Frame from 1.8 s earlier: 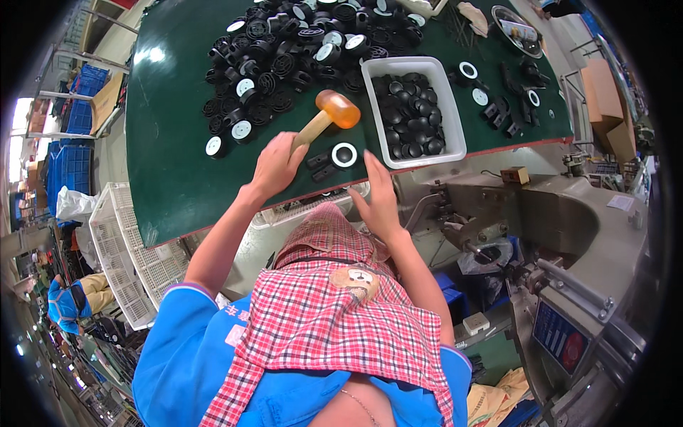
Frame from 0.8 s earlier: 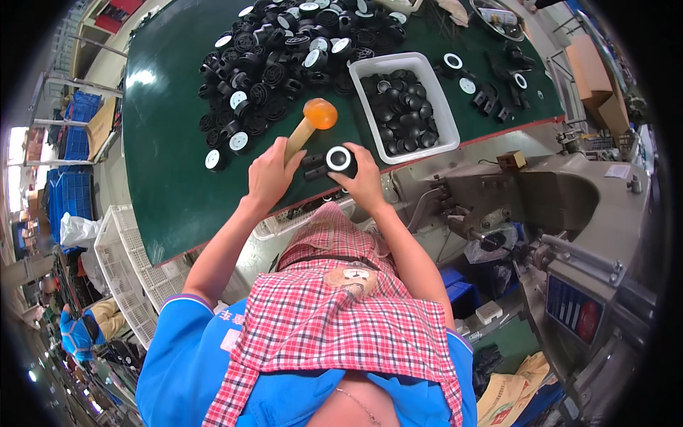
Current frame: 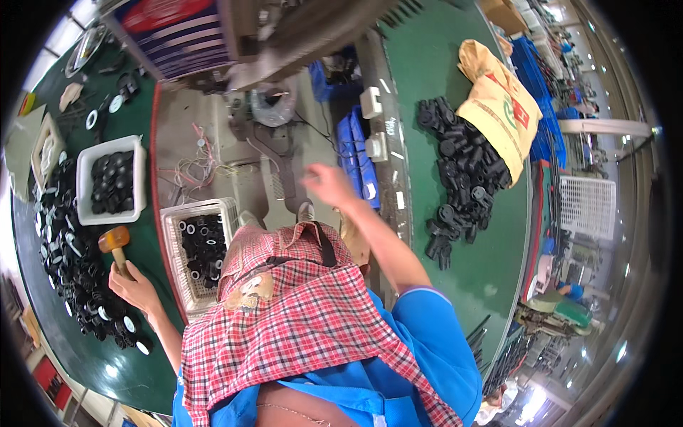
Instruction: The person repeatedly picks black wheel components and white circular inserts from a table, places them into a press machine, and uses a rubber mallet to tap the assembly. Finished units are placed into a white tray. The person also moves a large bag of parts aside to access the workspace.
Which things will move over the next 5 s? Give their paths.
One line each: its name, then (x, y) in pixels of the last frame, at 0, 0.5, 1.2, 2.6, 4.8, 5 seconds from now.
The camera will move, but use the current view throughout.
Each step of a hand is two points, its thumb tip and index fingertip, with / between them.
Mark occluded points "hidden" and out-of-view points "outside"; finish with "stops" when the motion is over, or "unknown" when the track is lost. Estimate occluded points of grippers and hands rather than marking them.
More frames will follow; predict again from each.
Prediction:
black plastic wheel housing: hidden hidden (225, 208) (199, 169) (168, 227) (156, 263)
white circular insert: hidden hidden hidden (188, 181) (166, 210) (149, 252)
left hand: (129, 257)/(114, 257) (224, 214)/(215, 202) (216, 227)/(226, 213) (206, 191)/(175, 171) (159, 239)/(162, 224) (150, 273)/(144, 268)
right hand: (307, 185)/(310, 174) (454, 188)/(461, 169) (228, 219)/(205, 179) (205, 190)/(189, 136) (281, 107)/(282, 100) (286, 96)/(288, 91)

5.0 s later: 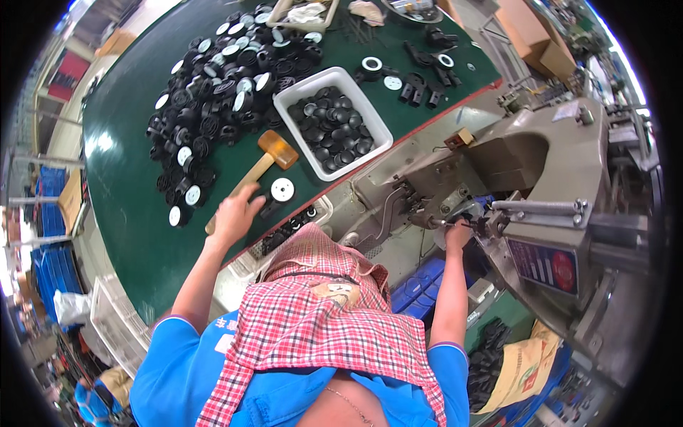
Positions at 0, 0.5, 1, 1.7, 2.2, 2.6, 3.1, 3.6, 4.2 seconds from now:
orange-headed mallet with wooden handle: (259, 169) (259, 169) (259, 169) (259, 169) (259, 169) (263, 166) (265, 206) (252, 200) (267, 162)
black plastic wheel housing: (274, 201) (274, 201) (274, 201) (274, 201) (274, 201) (283, 199) (292, 200) (286, 197) (305, 220)
white circular insert: (282, 189) (282, 189) (282, 189) (282, 189) (282, 189) (289, 187) (293, 189) (292, 187) (314, 210)
small black round cap: hidden hidden hidden (281, 188) (285, 189) (289, 186) (292, 187) (291, 187) (313, 208)
left hand: (266, 199)/(264, 187) (343, 138)/(339, 131) (338, 137)/(335, 133) (277, 184)/(278, 190) (282, 188)/(278, 197) (269, 169)/(256, 172) (262, 214)/(253, 214) (264, 210)/(254, 217) (269, 173)/(257, 167)
right hand: (454, 226)/(457, 224) (457, 218)/(462, 215) (457, 217)/(463, 212) (459, 227)/(457, 224) (423, 246)/(433, 232) (296, 206)/(301, 175) (288, 203)/(293, 173) (289, 202)/(295, 173) (307, 227)/(315, 203)

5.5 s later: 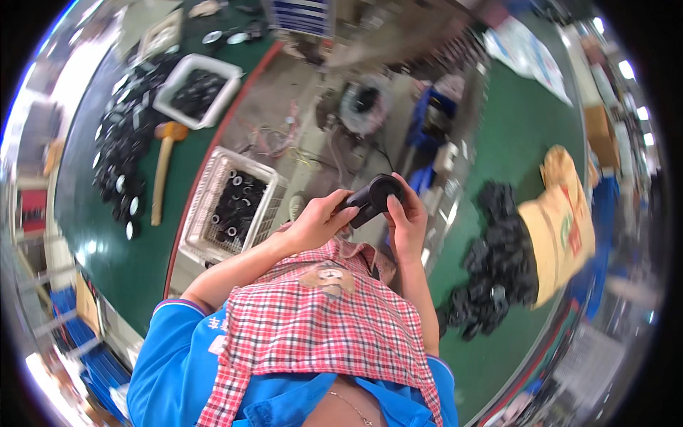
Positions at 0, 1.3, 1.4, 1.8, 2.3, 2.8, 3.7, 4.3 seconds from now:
black plastic wheel housing: (372, 199) (244, 139) (247, 136) (267, 123) (297, 123) (295, 131) (329, 110) (331, 112)
white circular insert: hidden (225, 120) (233, 119) (249, 124) (286, 126) (289, 126) (337, 97) (340, 103)
left hand: (355, 213)/(356, 203) (220, 140)/(209, 110) (244, 138)/(227, 111) (262, 140)/(248, 101) (287, 155)/(279, 99) (285, 116)/(295, 103) (319, 96)/(322, 106) (321, 111)/(313, 120)
right hand: (390, 200)/(394, 177) (255, 138)/(258, 113) (255, 138)/(260, 111) (262, 144)/(275, 97) (279, 138)/(297, 103) (292, 130)/(303, 111) (342, 100)/(344, 96) (356, 131)/(352, 133)

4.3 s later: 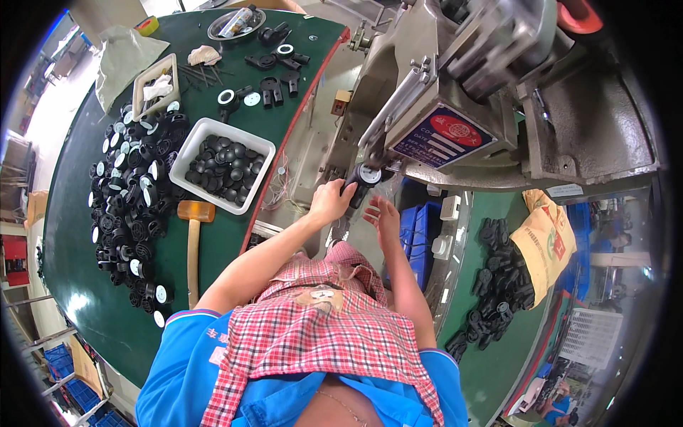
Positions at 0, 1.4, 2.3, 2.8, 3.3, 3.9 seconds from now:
black plastic wheel housing: (362, 184) hidden (221, 260) (221, 260) (226, 250) (216, 256)
white circular insert: (369, 174) hidden (218, 247) stops
left hand: (355, 184)/(343, 191) (243, 167)/(239, 162) (214, 248)/(216, 256) (214, 247)/(220, 258) (214, 244)/(219, 259) (195, 243)/(186, 237)
right hand: (380, 196)/(373, 196) (388, 173)/(390, 166) (370, 178)/(369, 172) (240, 252)/(225, 228) (226, 257)/(213, 233) (226, 259)/(212, 234)

